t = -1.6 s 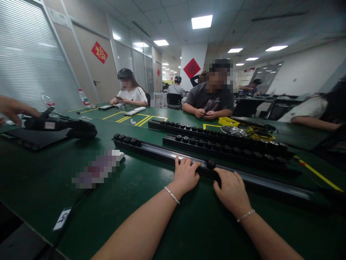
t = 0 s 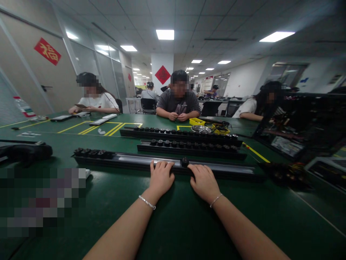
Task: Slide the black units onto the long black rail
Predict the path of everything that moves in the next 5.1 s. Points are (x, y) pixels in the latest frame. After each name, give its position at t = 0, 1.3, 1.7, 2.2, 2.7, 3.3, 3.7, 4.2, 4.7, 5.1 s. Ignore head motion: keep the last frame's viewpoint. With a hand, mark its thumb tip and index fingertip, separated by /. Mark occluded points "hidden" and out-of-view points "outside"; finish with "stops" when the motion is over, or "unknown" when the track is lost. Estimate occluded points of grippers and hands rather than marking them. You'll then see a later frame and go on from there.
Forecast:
small round black unit: (185, 162) (191, 163) (193, 163) (194, 163) (197, 163) (202, 164) (208, 164) (210, 165) (214, 165) (216, 165)
right hand: (193, 176)/(188, 167) (198, 174)/(193, 168) (200, 173)/(196, 169) (200, 173)/(197, 169) (201, 172)/(200, 169) (206, 169)/(206, 171) (204, 165)/(209, 165) (206, 164)/(209, 163) (209, 164)/(212, 164) (212, 165)/(214, 165)

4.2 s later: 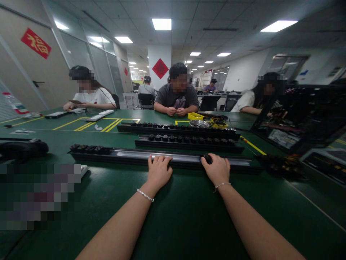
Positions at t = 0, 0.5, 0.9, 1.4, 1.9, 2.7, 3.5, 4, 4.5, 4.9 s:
small round black unit: (208, 158) (211, 159) (214, 158) (217, 159) (220, 158) (225, 157) (230, 156) (232, 157) (235, 157) (238, 158)
right hand: (203, 158)/(207, 157) (207, 158)/(209, 158) (209, 158)/(212, 158) (213, 158)/(215, 158) (215, 158)/(218, 157) (219, 158)/(225, 153) (223, 158)/(228, 154) (226, 158)/(231, 154) (229, 159)/(234, 155) (231, 159)/(236, 155)

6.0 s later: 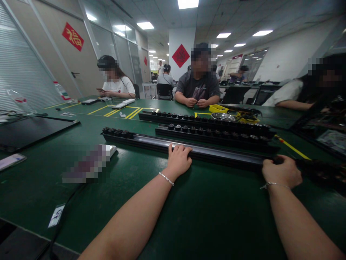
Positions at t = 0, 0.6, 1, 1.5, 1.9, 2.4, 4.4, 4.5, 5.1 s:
small round black unit: (277, 160) (279, 161) (284, 162) (291, 162) (304, 166) (307, 167) hidden hidden hidden
left hand: (189, 157)/(192, 150) (189, 157)/(192, 150) (189, 157)/(191, 151) (189, 157)/(191, 150) (188, 156)/(191, 150) (188, 157)/(191, 150) (189, 156)/(191, 150) (189, 156)/(192, 149) (152, 136)/(147, 127)

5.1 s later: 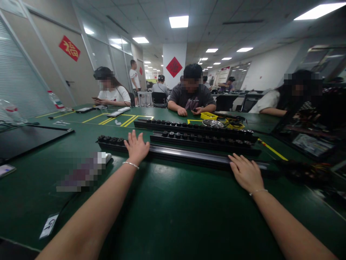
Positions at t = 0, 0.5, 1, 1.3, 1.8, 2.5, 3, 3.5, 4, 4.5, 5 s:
small round black unit: (126, 143) (126, 142) (127, 142) (130, 142) (131, 143) (134, 143) (136, 144) (137, 144) stops
left hand: (147, 143)/(142, 134) (132, 144)/(127, 142) (134, 145)/(133, 143) (136, 146)/(136, 143) (136, 146)/(135, 143) (137, 147)/(138, 144) (138, 147)/(140, 144) (140, 147)/(141, 144) (140, 147)/(142, 144) (141, 148)/(142, 143) (143, 147)/(143, 143)

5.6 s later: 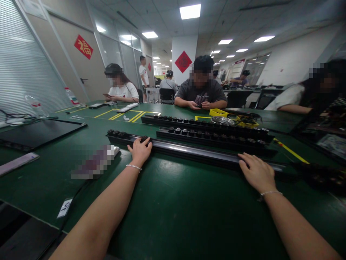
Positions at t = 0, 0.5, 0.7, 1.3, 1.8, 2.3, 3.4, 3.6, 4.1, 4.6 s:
small round black unit: (145, 139) (147, 139) (148, 140) (149, 139) (149, 140) (150, 140) (154, 141) stops
left hand: (150, 142)/(150, 139) (152, 144)/(153, 140) (152, 143)/(153, 140) (153, 144)/(155, 140) (154, 144)/(155, 141) (154, 144)/(155, 141) (158, 145)/(159, 141) stops

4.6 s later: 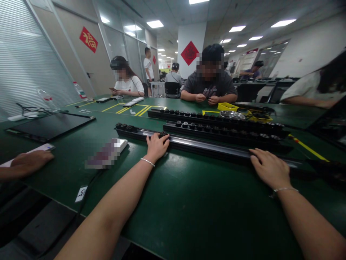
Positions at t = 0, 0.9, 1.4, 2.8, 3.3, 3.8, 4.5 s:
small round black unit: (163, 135) (165, 135) (165, 135) (169, 136) (171, 135) (171, 136) (174, 137)
left hand: (168, 140)/(168, 136) (170, 141)/(170, 135) (170, 140)/(171, 136) (174, 141)/(174, 137) (176, 142)/(177, 138) (176, 145)/(176, 138) (177, 146)/(178, 139)

